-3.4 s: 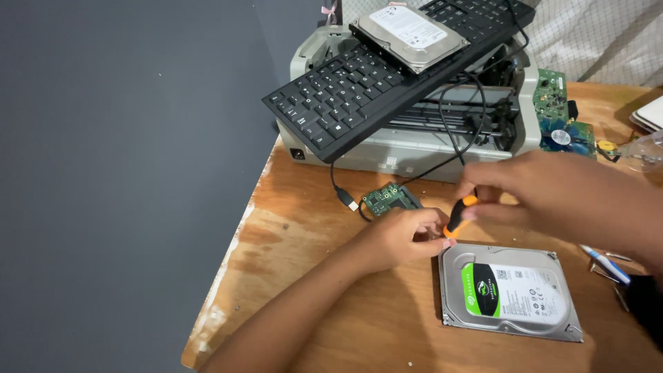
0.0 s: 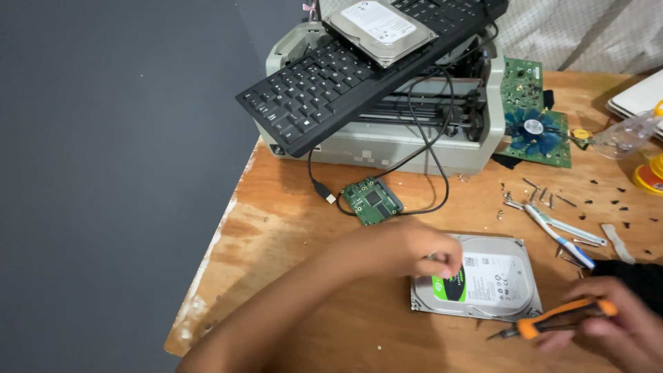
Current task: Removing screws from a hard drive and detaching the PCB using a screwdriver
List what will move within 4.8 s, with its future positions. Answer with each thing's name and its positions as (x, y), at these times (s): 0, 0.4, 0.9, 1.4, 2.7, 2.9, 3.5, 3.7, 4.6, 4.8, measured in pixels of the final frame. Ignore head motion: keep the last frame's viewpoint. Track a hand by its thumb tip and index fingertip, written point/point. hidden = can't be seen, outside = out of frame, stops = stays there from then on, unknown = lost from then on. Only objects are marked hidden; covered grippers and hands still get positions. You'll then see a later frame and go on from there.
orange and black screwdriver: (554, 319) (529, 301) (527, 278) (534, 275) (489, 266) (488, 267) (494, 275) (499, 276) (540, 250) (540, 249)
hard drive with green label: (476, 276) (478, 258) (475, 243) stops
left hand: (447, 273)/(448, 273) (440, 264)/(444, 265) (432, 280)/(430, 279) (431, 273)/(428, 277) (423, 273)/(422, 278) (424, 273)/(424, 276) (428, 275)/(428, 276) (427, 283)/(432, 282) (427, 260)/(429, 270) (430, 245)/(424, 271)
right hand: (592, 322)/(571, 298) (559, 302)/(533, 288) (555, 272)/(536, 266) (558, 273)/(535, 266) (502, 270)/(484, 262) (496, 268)/(470, 265) (518, 286)/(517, 256) (519, 284)/(506, 262) (559, 257)/(554, 240) (567, 250)/(562, 236)

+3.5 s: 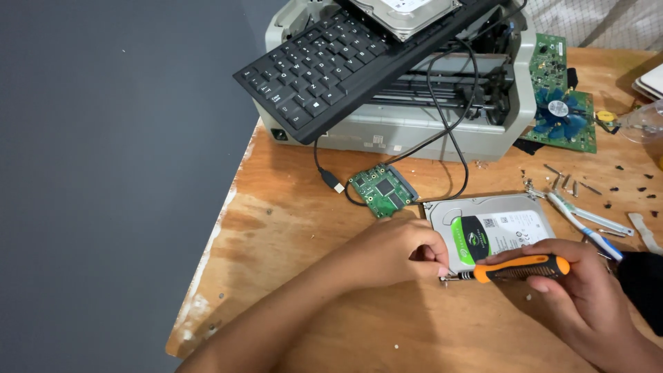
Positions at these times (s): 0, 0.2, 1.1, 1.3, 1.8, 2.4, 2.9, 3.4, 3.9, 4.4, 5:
orange and black screwdriver: (513, 269) (521, 272) (570, 245) (568, 245) (567, 244) (565, 248) (566, 249) (561, 249) (554, 252) (522, 272) (498, 262)
left hand: (443, 271)/(443, 271) (442, 280)/(447, 278) (442, 254)/(445, 266) (446, 239)/(439, 267) (439, 254)/(443, 283) (458, 252)/(454, 281) (441, 251)/(446, 278) (446, 254)/(447, 278) (440, 246)/(437, 276) (439, 267)/(454, 254) (443, 274)/(453, 244)
right hand: (540, 282)/(538, 250) (544, 282)/(528, 256) (593, 254)/(586, 235) (602, 246)/(594, 230) (602, 243)/(595, 228) (600, 250)/(592, 230) (600, 251)/(591, 230) (595, 254)/(586, 233) (583, 260)/(576, 236) (541, 289)/(520, 256) (507, 275)/(497, 244)

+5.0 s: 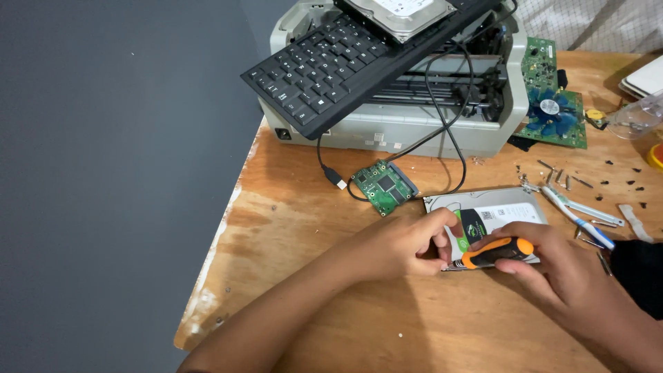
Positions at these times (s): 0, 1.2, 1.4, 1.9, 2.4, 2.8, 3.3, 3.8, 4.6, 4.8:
orange and black screwdriver: (493, 254) (476, 243) (466, 244) (470, 242) (467, 242) (472, 249) (469, 249) (463, 244) (471, 247) (474, 247)
left hand: (441, 265)/(450, 236) (454, 270)/(456, 260) (452, 271)/(450, 260) (455, 267)/(446, 262) (449, 265)/(446, 261) (449, 268)/(445, 261) (448, 269)/(445, 263) (448, 267)/(437, 263) (444, 267)/(437, 263) (443, 267)/(445, 261)
right hand: (502, 265)/(492, 237) (475, 252)/(487, 228) (465, 245)/(501, 232) (477, 246)/(469, 221) (483, 235)/(493, 224) (483, 248)/(492, 228) (465, 247)/(491, 233) (485, 242)/(477, 228) (498, 252)/(465, 223) (490, 261)/(470, 231)

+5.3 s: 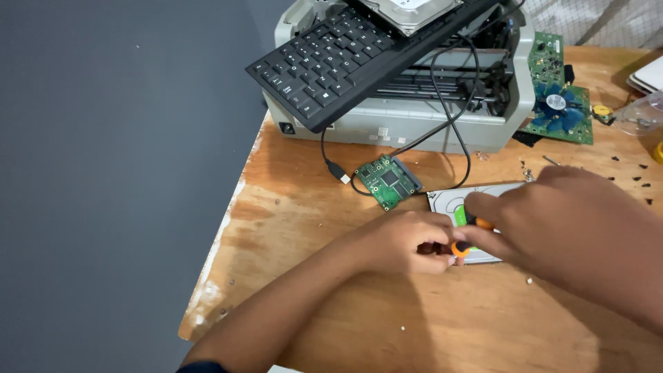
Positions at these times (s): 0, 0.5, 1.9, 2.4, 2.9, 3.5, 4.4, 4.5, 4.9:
orange and black screwdriver: (467, 237) (474, 245) (546, 163) (550, 167) (625, 145) (591, 164) (528, 185) stops
hard drive with green label: (493, 224) (490, 222) (504, 221) (504, 223) (504, 223) (504, 223) (502, 235) stops
left hand: (445, 259)/(450, 265) (450, 264)/(445, 260) (462, 261)/(460, 258) (464, 260)/(461, 259) (461, 259)/(460, 260) (462, 260)/(461, 262) (470, 267)/(457, 262) (465, 272)/(455, 264) (461, 274)/(454, 266)
right hand: (468, 237)/(500, 221) (479, 264)/(486, 244) (527, 167)/(537, 164) (529, 174)/(547, 181) (603, 155)/(600, 153) (564, 181)/(567, 178) (529, 191)/(521, 186) stops

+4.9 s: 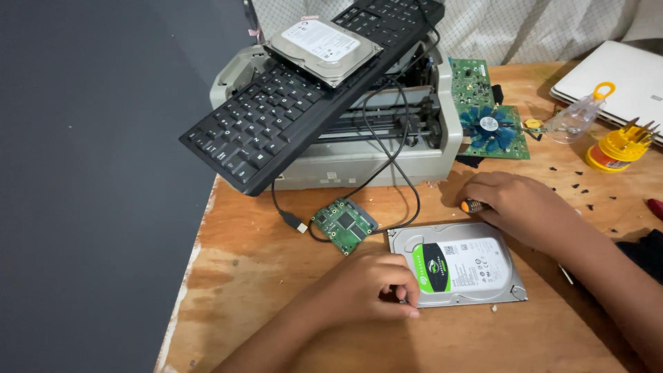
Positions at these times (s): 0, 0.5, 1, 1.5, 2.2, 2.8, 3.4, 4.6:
orange and black screwdriver: (474, 206) (521, 196) (479, 289) (476, 303) (470, 316) (471, 324) (494, 323) (495, 262)
right hand: (480, 209)/(467, 205) (490, 216)/(485, 205) (462, 296)/(463, 302) (469, 301)/(463, 303) (462, 304)/(458, 303) (467, 300)/(465, 309) (479, 306)/(475, 311) (505, 272)/(496, 240)

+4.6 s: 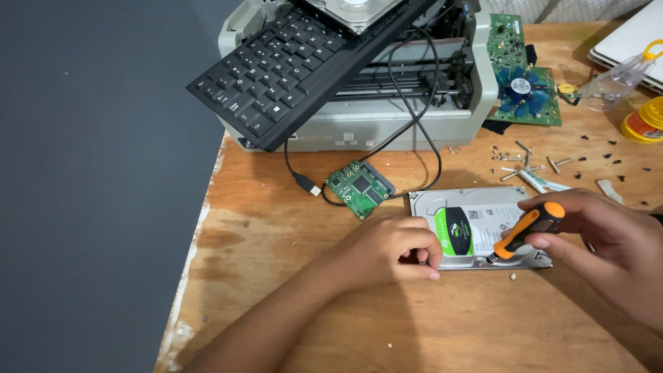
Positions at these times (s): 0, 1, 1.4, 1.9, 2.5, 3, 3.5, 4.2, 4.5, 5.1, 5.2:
orange and black screwdriver: (526, 232) (504, 243) (510, 240) (510, 236) (517, 236) (512, 245) (522, 243) (519, 242) (521, 245) (509, 247) (507, 246)
left hand: (436, 276)/(429, 268) (511, 276)/(505, 247) (501, 271)/(502, 259) (494, 266)/(500, 249) (488, 262)/(495, 242) (484, 263)/(498, 245) (485, 264)/(498, 247) (483, 267)/(497, 246) stops
right hand: (538, 243)/(530, 209) (514, 243)/(508, 220) (516, 248)/(529, 226) (523, 240)/(534, 216) (547, 232)/(510, 209) (524, 243)/(563, 231) (535, 255)/(503, 208) (537, 252)/(489, 205) (536, 258)/(504, 213) (525, 263)/(512, 233) (522, 260)/(514, 232)

